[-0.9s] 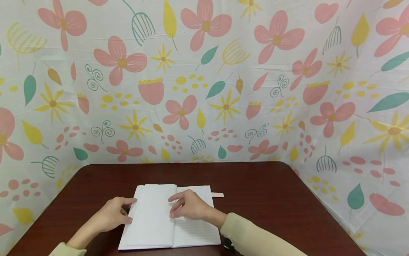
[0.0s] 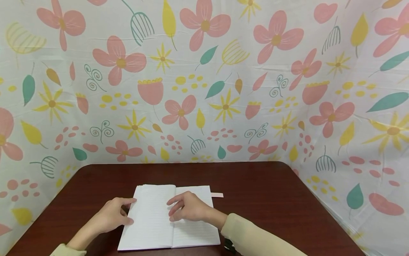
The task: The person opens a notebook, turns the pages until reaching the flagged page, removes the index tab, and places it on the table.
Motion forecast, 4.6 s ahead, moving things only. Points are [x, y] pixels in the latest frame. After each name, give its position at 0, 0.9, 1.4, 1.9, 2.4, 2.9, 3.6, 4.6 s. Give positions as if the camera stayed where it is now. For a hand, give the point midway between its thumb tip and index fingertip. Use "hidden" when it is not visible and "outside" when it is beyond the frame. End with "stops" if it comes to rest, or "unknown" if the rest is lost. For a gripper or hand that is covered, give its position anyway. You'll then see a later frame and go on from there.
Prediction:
right hand: [175, 212] [208, 209] [216, 212] [217, 214] [217, 214] [216, 215] [211, 212] [207, 206]

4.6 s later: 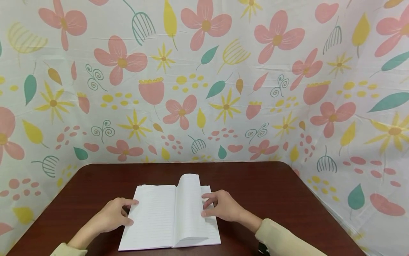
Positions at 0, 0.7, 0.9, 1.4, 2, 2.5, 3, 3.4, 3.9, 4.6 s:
right hand: [208, 205] [205, 199] [202, 199] [195, 201] [187, 204] [183, 204] [179, 209] [177, 213] [178, 202] [174, 202]

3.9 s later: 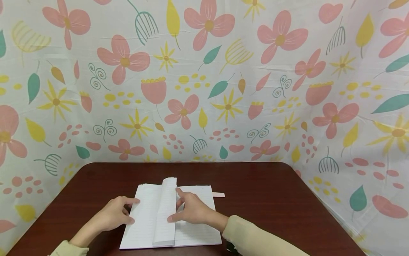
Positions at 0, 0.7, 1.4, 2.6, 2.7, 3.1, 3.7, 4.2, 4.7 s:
right hand: [179, 202] [176, 201] [174, 212] [219, 212] [219, 212] [218, 213] [217, 213] [215, 207] [214, 195]

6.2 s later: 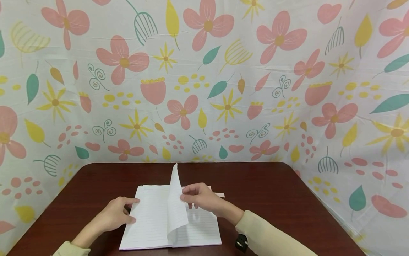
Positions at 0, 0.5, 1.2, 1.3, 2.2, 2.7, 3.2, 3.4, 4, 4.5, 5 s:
right hand: [187, 198] [180, 200] [176, 204] [176, 205] [175, 212] [175, 213] [184, 210] [196, 210] [219, 216] [219, 216] [214, 214]

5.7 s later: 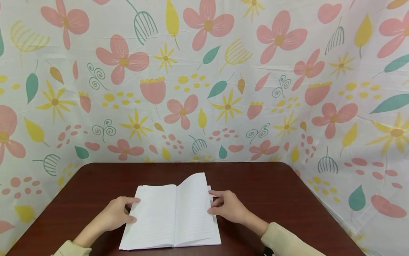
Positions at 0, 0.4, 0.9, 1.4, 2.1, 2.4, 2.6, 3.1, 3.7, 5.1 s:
right hand: [215, 201] [211, 198] [204, 201] [194, 202] [184, 204] [181, 204] [180, 205] [178, 206] [176, 212] [177, 213]

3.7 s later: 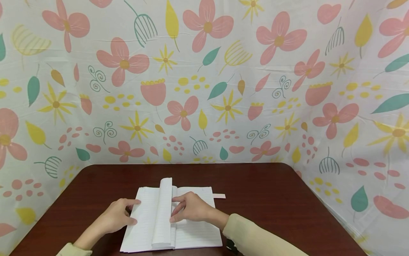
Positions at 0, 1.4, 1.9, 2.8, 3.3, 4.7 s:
right hand: [176, 213] [177, 214] [195, 215] [220, 217] [219, 218] [213, 217]

